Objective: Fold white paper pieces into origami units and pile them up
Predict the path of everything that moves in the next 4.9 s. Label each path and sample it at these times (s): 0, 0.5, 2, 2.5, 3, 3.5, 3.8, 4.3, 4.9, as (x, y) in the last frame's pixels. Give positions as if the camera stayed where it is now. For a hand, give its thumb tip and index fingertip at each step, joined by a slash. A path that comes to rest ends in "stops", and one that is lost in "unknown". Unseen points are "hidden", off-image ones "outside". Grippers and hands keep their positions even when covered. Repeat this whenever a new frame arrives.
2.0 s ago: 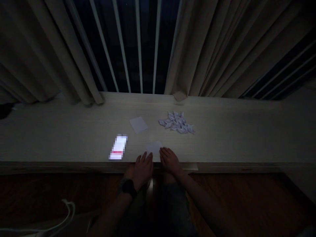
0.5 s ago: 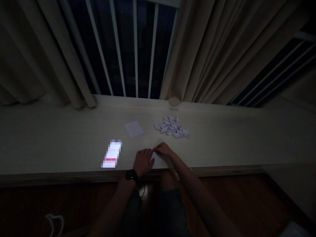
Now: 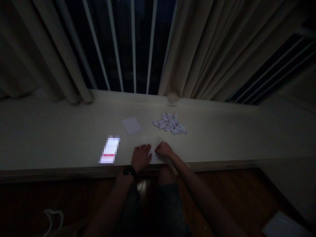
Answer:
left hand: (151, 154)/(153, 147) (147, 152)/(148, 147) (152, 157)/(150, 149) (148, 150)/(147, 149) (150, 149)/(150, 152) (150, 153)/(151, 154) (150, 153)/(150, 155) unknown
right hand: (157, 150)/(158, 152) (161, 153)/(161, 154) (155, 149)/(159, 146) (152, 149)/(152, 148) (156, 147)/(156, 148) (153, 146)/(154, 146) (157, 143)/(158, 143) (157, 144)/(158, 144) (156, 152)/(153, 149)

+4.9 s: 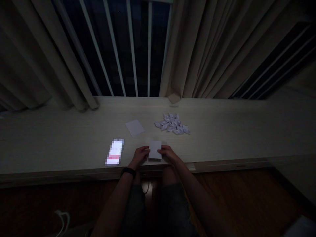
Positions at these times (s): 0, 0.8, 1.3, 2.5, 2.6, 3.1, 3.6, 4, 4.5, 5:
white paper sheet: (155, 150) (153, 151) (154, 155) (153, 157) (153, 157) (153, 158) (153, 156) stops
right hand: (158, 152)/(156, 150) (158, 152)/(155, 148) (154, 148)/(154, 147) (155, 150)/(156, 149) (155, 150)/(156, 148) (155, 150)/(156, 149) (154, 149)/(156, 152) (154, 150)/(155, 154) (153, 151)/(156, 156) (153, 155)/(155, 156)

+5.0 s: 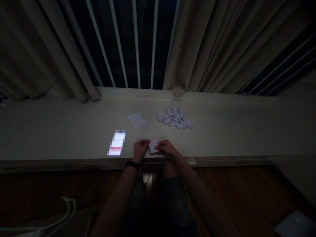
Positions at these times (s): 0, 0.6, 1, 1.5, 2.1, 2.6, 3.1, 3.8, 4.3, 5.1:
left hand: (150, 141)/(149, 141) (155, 147)/(151, 148) (155, 148)/(152, 149) (152, 148)/(150, 144) (153, 151)/(156, 146) (153, 151)/(156, 145) (153, 151)/(156, 145) (153, 151)/(155, 145) (151, 150)/(155, 146) (154, 154)/(155, 150)
right hand: (155, 148)/(157, 149) (157, 143)/(159, 145) (159, 141)/(160, 143) (157, 143)/(158, 143) (159, 144)/(158, 147) (159, 151)/(158, 152) (158, 150)/(158, 151) (159, 145)/(158, 146) (159, 156)/(157, 156) (155, 140)/(156, 139)

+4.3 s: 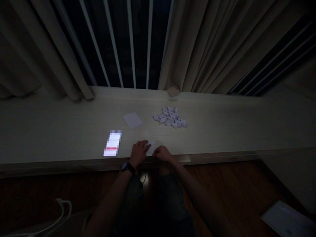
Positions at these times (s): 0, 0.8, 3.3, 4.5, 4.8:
white paper sheet: (151, 149) (151, 148) (145, 152) (151, 145) (150, 142)
left hand: (147, 149)/(151, 145) (150, 153)/(152, 148) (150, 162)/(151, 157) (149, 151)/(149, 146) (148, 144)/(148, 146)
right hand: (155, 154)/(153, 155) (151, 139)/(152, 138) (143, 143)/(144, 142) (152, 146)/(155, 139) (154, 141)/(156, 135)

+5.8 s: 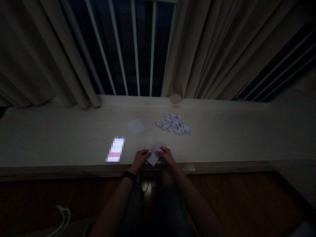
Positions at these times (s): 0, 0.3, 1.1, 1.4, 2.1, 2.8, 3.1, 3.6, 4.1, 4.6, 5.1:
white paper sheet: (154, 156) (153, 159) (152, 160) (152, 160) (153, 161) (153, 162) (153, 163) (153, 164) (153, 155) (154, 157) (155, 158)
left hand: (151, 152)/(152, 152) (152, 153)/(152, 155) (151, 153)/(152, 154) (151, 153)/(152, 155) (151, 154)/(152, 155) (153, 154)/(153, 156) (153, 155)/(153, 156) (153, 155)/(153, 156) (155, 158)/(151, 150) (156, 161)/(153, 154) (156, 163)/(154, 154)

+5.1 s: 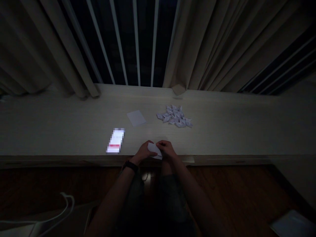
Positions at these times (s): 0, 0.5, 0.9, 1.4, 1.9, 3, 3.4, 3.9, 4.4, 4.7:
white paper sheet: (155, 150) (155, 152) (153, 149) (153, 148) (152, 148) (151, 152) (150, 154) (152, 149) (151, 156) (152, 156)
left hand: (156, 155)/(154, 146) (156, 153)/(154, 147) (155, 151)/(151, 145) (155, 151)/(151, 144) (155, 149)/(151, 144) (151, 145)/(150, 146) (151, 146)/(151, 147) (151, 142)/(150, 145) (151, 148)/(151, 150) (152, 150)/(151, 152)
right hand: (157, 145)/(157, 146) (156, 146)/(156, 147) (156, 147)/(157, 150) (156, 148)/(157, 150) (157, 147)/(157, 150) (155, 148)/(156, 150) (154, 148)/(153, 150) (164, 145)/(162, 145) (156, 148)/(155, 149) (155, 148)/(155, 149)

